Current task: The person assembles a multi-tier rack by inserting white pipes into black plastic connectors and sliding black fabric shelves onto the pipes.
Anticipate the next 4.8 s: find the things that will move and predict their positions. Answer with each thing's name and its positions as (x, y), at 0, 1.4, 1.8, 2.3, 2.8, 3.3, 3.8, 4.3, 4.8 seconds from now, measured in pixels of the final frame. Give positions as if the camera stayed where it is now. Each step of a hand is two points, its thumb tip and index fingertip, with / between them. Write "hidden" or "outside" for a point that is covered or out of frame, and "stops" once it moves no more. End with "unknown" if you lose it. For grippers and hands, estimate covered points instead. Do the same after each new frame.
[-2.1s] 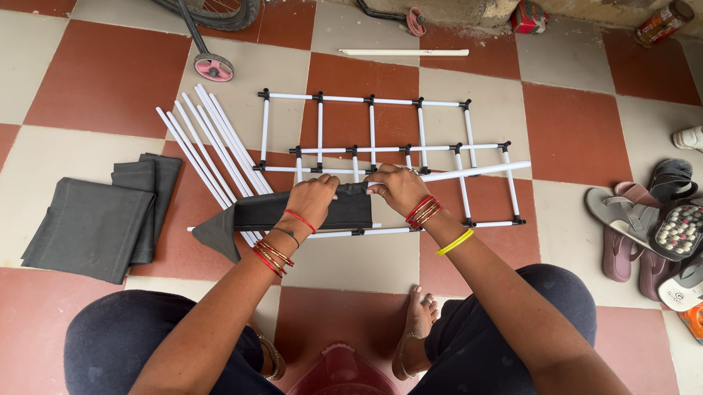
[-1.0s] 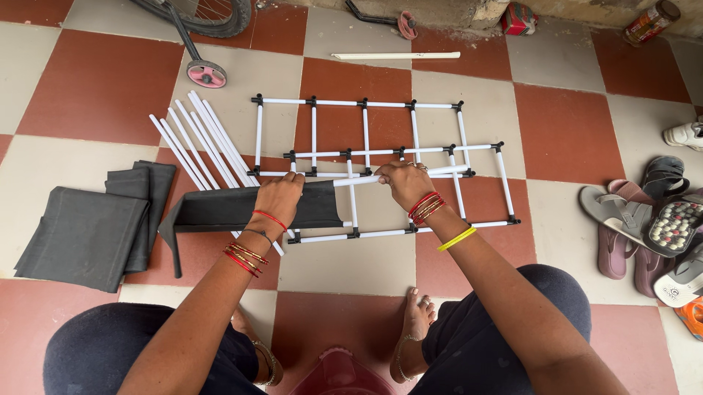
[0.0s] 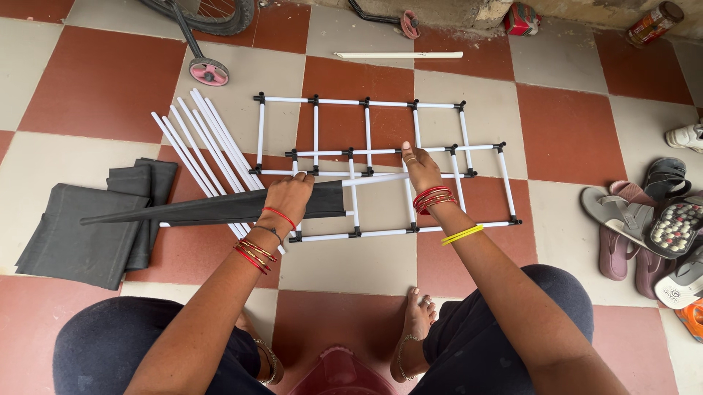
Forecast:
black fabric shelf: (236, 207) (195, 198) (178, 195) (194, 203) (197, 202) (196, 202) (194, 203) (202, 201) (210, 200)
long white pipe: (264, 193) (179, 181) (168, 198) (213, 213) (220, 213) (221, 216) (217, 216) (214, 207) (213, 203)
white pipe ladder frame with black connectors: (404, 191) (404, 191) (404, 191) (404, 191) (404, 191) (404, 191) (411, 177) (406, 184) (412, 208)
bunch of loose white pipes: (213, 158) (213, 158) (213, 158) (223, 145) (212, 159) (208, 166) stops
left hand: (292, 197)/(305, 182) (270, 178)/(279, 169) (246, 180)/(252, 168) (251, 182)/(253, 166) (262, 184)/(259, 172) (259, 185)/(258, 171) (264, 177)/(261, 165) (257, 166)/(259, 154) (255, 156)/(258, 143)
right hand: (404, 144)/(415, 152) (333, 221)/(332, 216) (294, 226)/(304, 206) (284, 239)/(296, 208) (246, 237)/(255, 225) (368, 227)/(387, 212) (375, 230)/(382, 227) (368, 228)/(374, 228) (362, 252)/(370, 254)

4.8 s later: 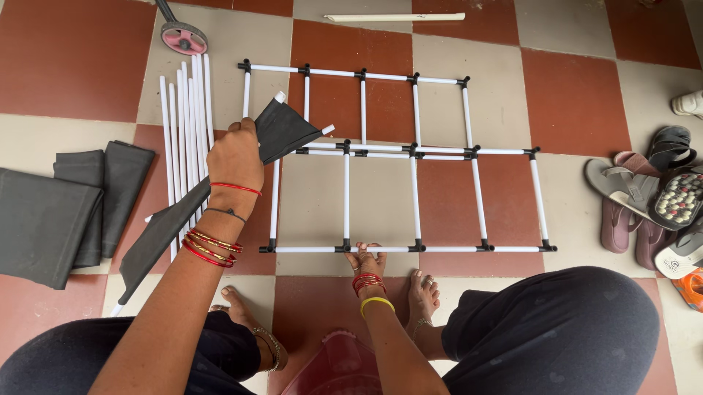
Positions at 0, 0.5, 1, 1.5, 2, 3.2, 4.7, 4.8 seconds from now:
black fabric shelf: (196, 200) (202, 212) (212, 210) (218, 199) (209, 215) (339, 131) (358, 144) (362, 144)
long white pipe: (200, 203) (211, 212) (232, 217) (242, 218) (232, 227) (305, 152) (362, 126) (367, 125)
white pipe ladder frame with black connectors: (415, 197) (390, 209) (370, 188) (338, 156) (331, 153) (331, 167) stops
white pipe ladder frame with black connectors: (362, 111) (362, 111) (362, 111) (347, 63) (343, 74) stops
left hand: (244, 147)/(247, 133) (257, 162)/(260, 147) (277, 177)/(280, 160) (285, 183)/(286, 168) (287, 188)/(288, 170) (315, 141)/(304, 132) (367, 151)/(365, 139) (371, 153)/(371, 139)
right hand: (362, 243)/(370, 245) (346, 255)/(355, 255) (321, 232)/(325, 231) (310, 204)/(301, 204) (290, 224)/(300, 216) (379, 125)/(379, 128) (362, 161)/(380, 135) (367, 159)/(381, 126)

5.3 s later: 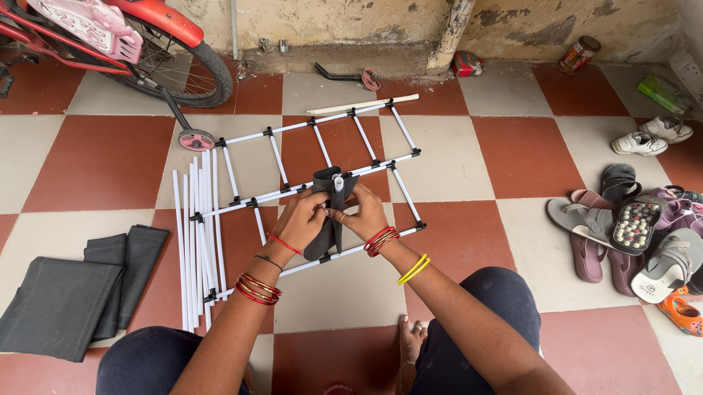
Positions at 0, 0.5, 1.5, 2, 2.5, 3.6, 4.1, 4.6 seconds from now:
black fabric shelf: (332, 203) (333, 202) (330, 211) (330, 216) (332, 214) (396, 180) (429, 169) (428, 158)
long white pipe: (337, 189) (345, 194) (348, 198) (357, 198) (360, 201) (448, 171) (466, 184) (462, 168)
left hand: (320, 208)/(332, 199) (317, 216)/(332, 200) (314, 218)/(320, 208) (303, 197)/(305, 188) (294, 205)/(289, 195) (353, 183)/(346, 178) (392, 178)/(387, 170) (399, 169)/(394, 161)
right hand: (325, 213)/(335, 189) (335, 205)/(340, 192) (335, 200)/(346, 198) (349, 198)/(360, 178) (356, 188)/(367, 188) (448, 159)/(458, 160) (471, 171)/(474, 174) (463, 154)/(466, 159)

